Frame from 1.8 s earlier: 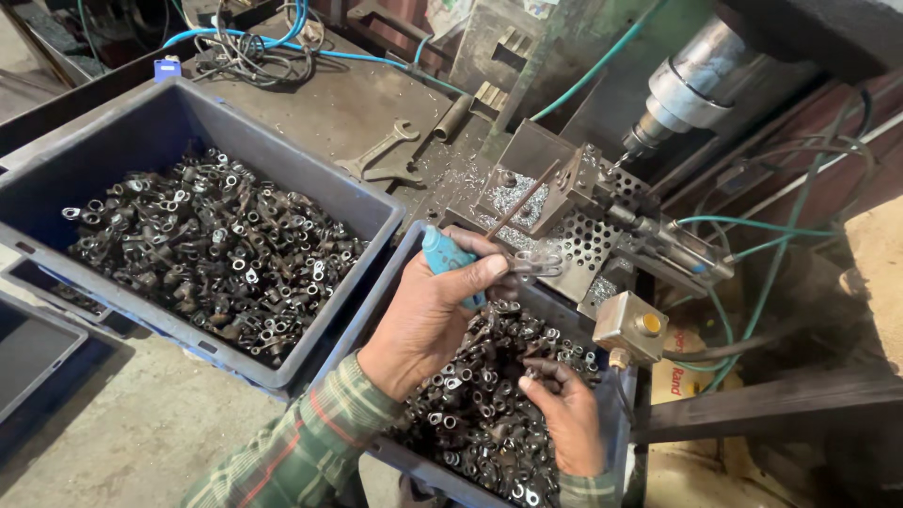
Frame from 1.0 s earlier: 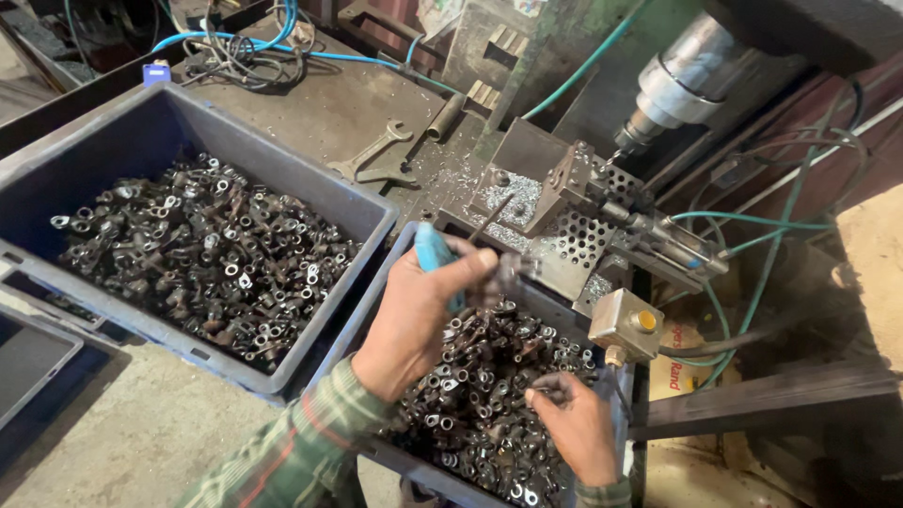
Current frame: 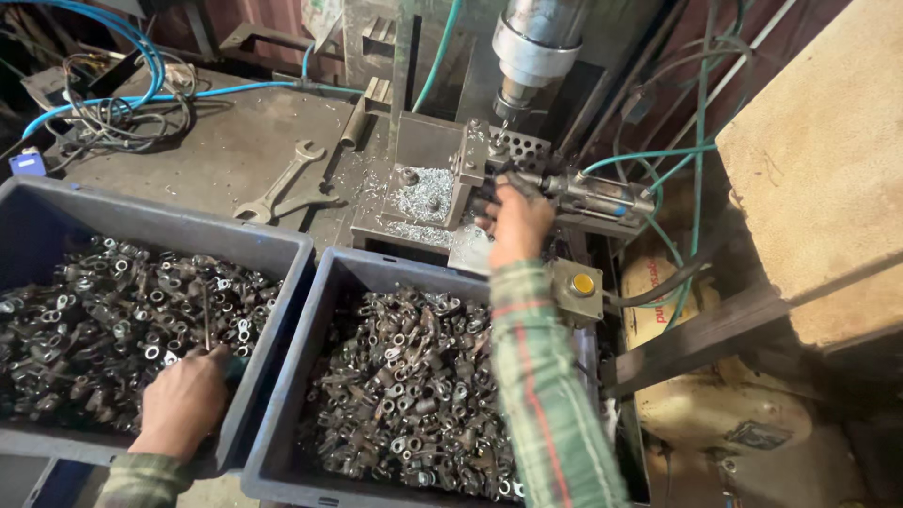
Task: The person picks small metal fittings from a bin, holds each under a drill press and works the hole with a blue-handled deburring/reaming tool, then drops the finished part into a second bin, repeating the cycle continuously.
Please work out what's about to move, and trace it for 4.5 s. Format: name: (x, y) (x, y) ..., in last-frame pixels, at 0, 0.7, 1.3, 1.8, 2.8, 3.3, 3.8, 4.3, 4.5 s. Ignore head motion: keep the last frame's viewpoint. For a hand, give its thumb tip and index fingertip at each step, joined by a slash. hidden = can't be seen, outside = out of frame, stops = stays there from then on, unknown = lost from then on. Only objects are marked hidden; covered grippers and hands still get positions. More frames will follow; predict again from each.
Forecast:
blue-handled screwdriver-like tool: (226, 363) (229, 357) (206, 333) (348, 341) (494, 144) (513, 119) (512, 104) stops
small metal fitting: hidden hidden (398, 336) (389, 335) (426, 305) (426, 314) (428, 315) (452, 297) (452, 292)
left hand: (212, 368)/(226, 359) (229, 360)/(240, 352) (225, 339)/(206, 332) (381, 349)/(371, 337) (496, 170)/(471, 178) (517, 144)/(489, 125) (519, 125)/(490, 108) stops
right hand: (502, 182)/(502, 176) (507, 304)/(514, 297) (389, 343)/(392, 327) (385, 359)/(379, 312) (430, 306)/(410, 312) (408, 321)/(412, 315) (411, 321)/(419, 321) (438, 309)/(439, 304) (448, 298)/(447, 296)

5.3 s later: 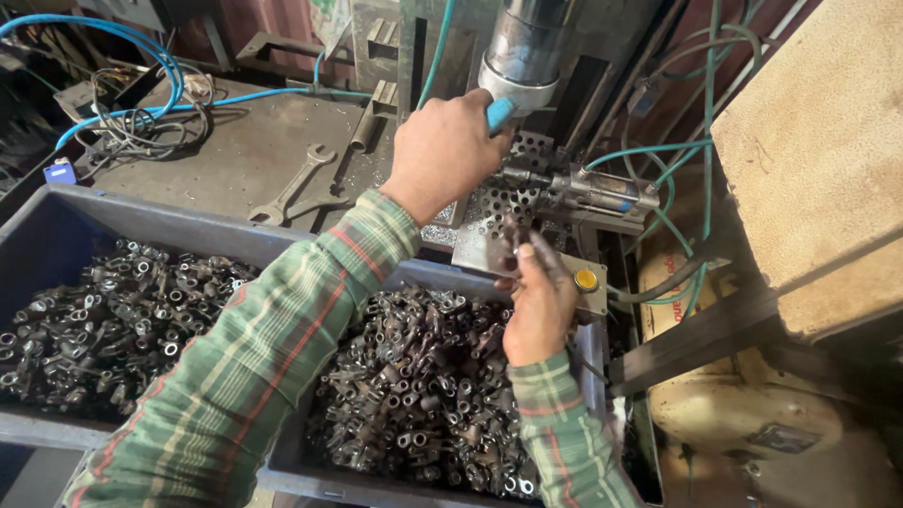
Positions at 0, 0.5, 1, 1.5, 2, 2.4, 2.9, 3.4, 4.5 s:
blue-handled screwdriver-like tool: (498, 114) (499, 116) (454, 164) (202, 297) (216, 373) (218, 379) (222, 381) (223, 382) (220, 368)
small metal fitting: (514, 234) (559, 188) (543, 173) (506, 167) (496, 165) stops
left hand: (505, 132)/(483, 122) (506, 135)/(489, 119) (477, 187)/(462, 171) (234, 308)/(230, 296) (219, 374)/(220, 352) (209, 383)/(214, 372) (206, 387)/(229, 362) (209, 387)/(223, 371) (219, 372)/(223, 347)
right hand: (528, 249)/(526, 233) (565, 204)/(567, 187) (548, 182)/(554, 170) (510, 170)/(514, 164) (495, 198)/(498, 175) (556, 278)/(576, 261) (538, 282)/(572, 280) (547, 273)/(579, 274) (414, 362)/(417, 359)

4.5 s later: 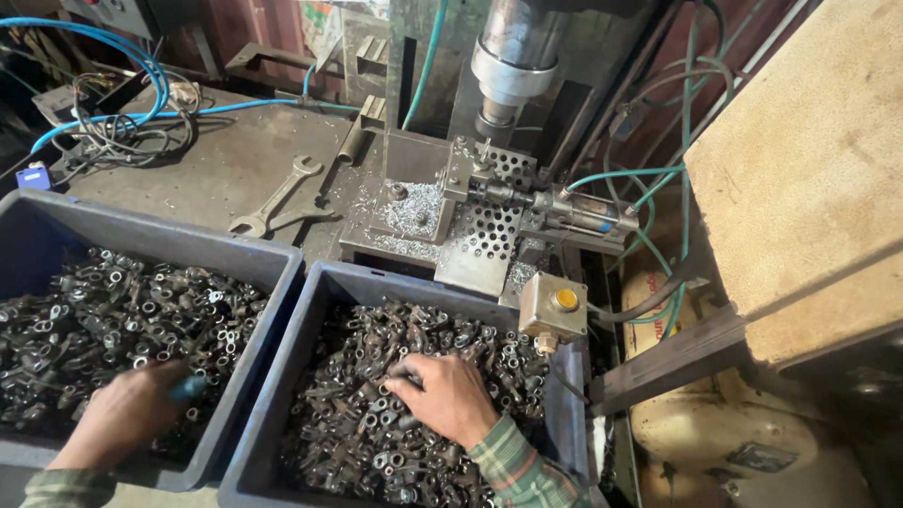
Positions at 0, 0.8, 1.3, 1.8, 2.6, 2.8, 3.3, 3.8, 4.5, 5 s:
blue-handled screwdriver-like tool: (189, 385) (342, 337) (323, 341) (399, 215) (498, 158) (495, 153) (489, 149) (490, 149) (491, 148) (433, 156)
small metal fitting: (483, 181) (483, 181) (483, 181) (483, 181) hidden hidden hidden hidden hidden (456, 187)
small metal fitting: (399, 373) (397, 329) (404, 334) (398, 342) (413, 345) (419, 337) (436, 324) (437, 309) (444, 306) (467, 290)
left hand: (188, 390)/(193, 363) (377, 339)/(371, 327) (354, 331)/(342, 326) (415, 220)/(392, 215) (477, 173)/(480, 152) (473, 170)/(475, 153) (475, 167)/(470, 152) (479, 165)/(470, 152) (475, 169)/(472, 151) (445, 193)/(433, 174)
right hand: (391, 384)/(395, 380) (391, 348)/(384, 326) (393, 337)/(380, 331) (382, 355)/(388, 319) (408, 346)/(410, 338) (408, 339)/(413, 333) (451, 320)/(449, 315) (456, 316)/(451, 307) (459, 311)/(454, 303) (480, 303)/(479, 285)

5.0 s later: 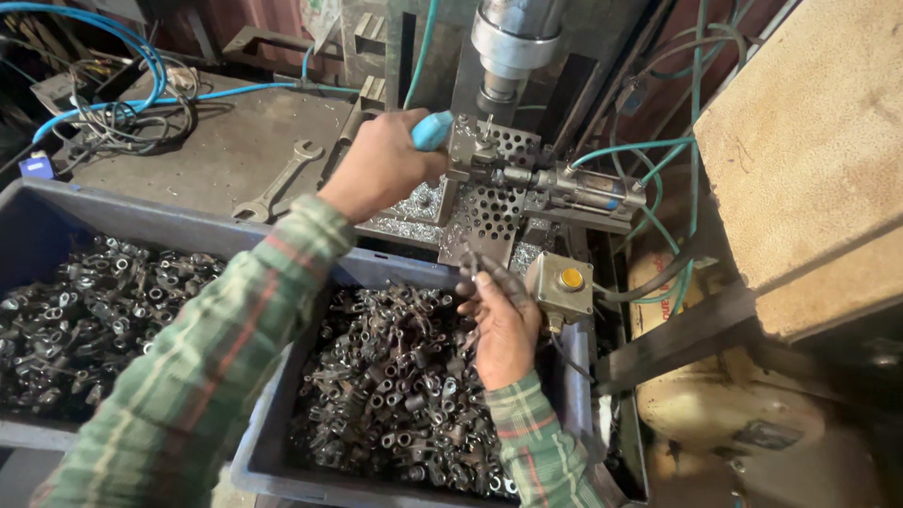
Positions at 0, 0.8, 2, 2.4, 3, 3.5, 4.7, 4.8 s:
blue-handled screwdriver-like tool: (433, 131) (187, 365) (194, 366) (186, 384) (133, 350) (302, 327) (400, 252) (409, 218)
small metal fitting: (471, 268) (482, 173) (483, 164) stops
small metal fitting: hidden hidden hidden (393, 339) (394, 339) (362, 342) (433, 303) (431, 306)
left hand: (447, 169)/(434, 150) (168, 375)/(181, 348) (188, 376)/(193, 358) (173, 385)/(188, 368) (162, 370)/(150, 347) (346, 346)/(330, 333) (419, 258)/(403, 240) (426, 229)/(404, 222)
right hand: (485, 281)/(483, 263) (487, 169)/(489, 164) (415, 318)/(424, 293) (387, 345)/(391, 329) (384, 347)/(388, 330) (366, 377)/(368, 334) (432, 309)/(424, 309) (435, 310)/(423, 306)

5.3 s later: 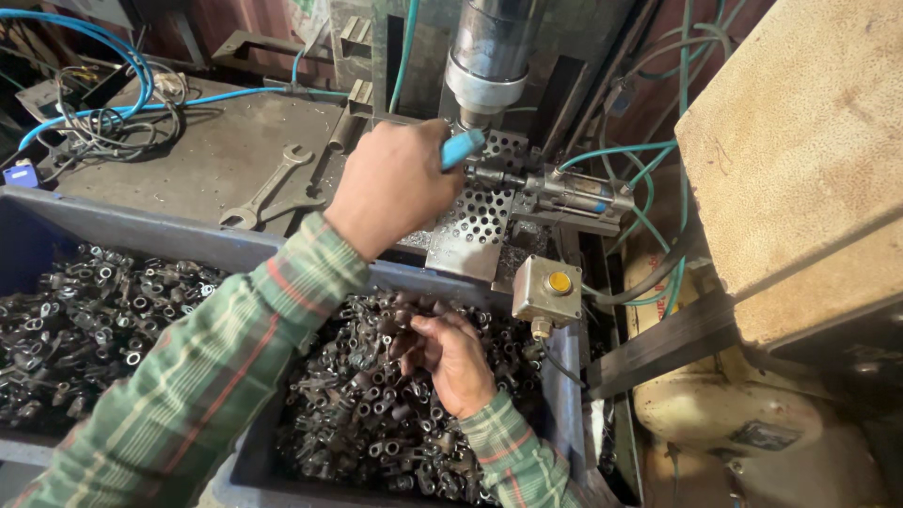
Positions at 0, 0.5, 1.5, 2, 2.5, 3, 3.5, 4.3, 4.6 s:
blue-handled screwdriver-like tool: (460, 148) (472, 129) (470, 130) (446, 123) (232, 253) (179, 395) (185, 402) (167, 380) (92, 337)
small metal fitting: hidden hidden hidden (461, 167) (274, 236) hidden hidden hidden hidden
small metal fitting: (406, 320) (407, 317) (412, 306) (429, 290) (477, 221) (464, 173) stops
left hand: (452, 166)/(438, 158) (455, 151)/(448, 140) (458, 154)/(445, 141) (447, 150)/(437, 139) (259, 262)/(252, 239) (165, 404)/(176, 385) (169, 412)/(182, 399) (180, 395)/(178, 361) (146, 343)/(146, 332)
right hand: (420, 318)/(406, 307) (411, 324)/(400, 319) (425, 318)/(421, 302) (442, 305)/(438, 293) (481, 231)/(480, 220) (473, 172)/(474, 169) (500, 284)/(526, 251) (413, 302)/(452, 262) (344, 361)/(358, 325)

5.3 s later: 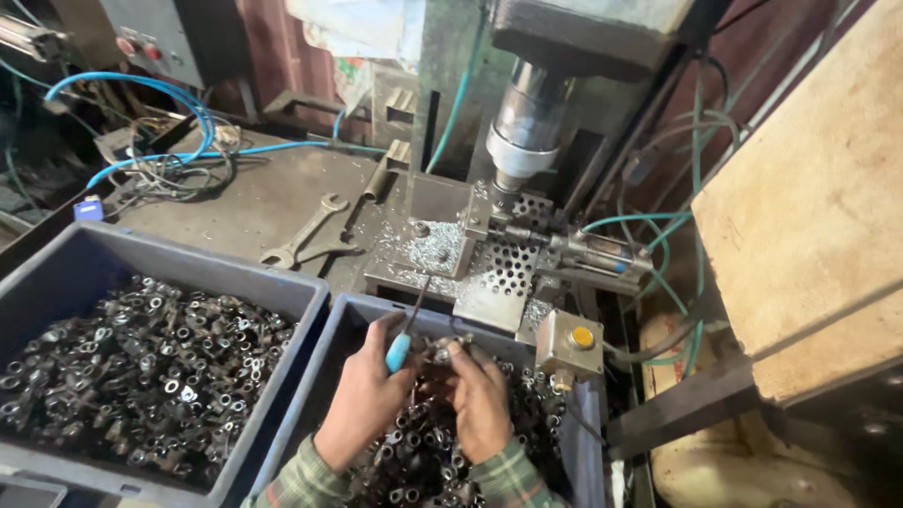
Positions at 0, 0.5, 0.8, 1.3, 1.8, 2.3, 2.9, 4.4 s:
blue-handled screwdriver-like tool: (399, 349) (438, 250) (488, 218) (510, 195) (509, 192) (508, 193) (509, 192) (472, 193)
left hand: (414, 357)/(401, 317) (455, 259)/(427, 256) (477, 237)/(465, 228) (490, 215)/(484, 207) (487, 209)/(484, 206) (488, 210)/(484, 203) (485, 211)/(484, 207) (481, 224)/(476, 213)
right hand: (456, 350)/(442, 342) (446, 356)/(447, 351) (441, 360)/(442, 352) (443, 368)/(443, 349) (443, 367)/(442, 354) (445, 367)/(445, 355) (446, 366)/(451, 353) (457, 360)/(462, 339)

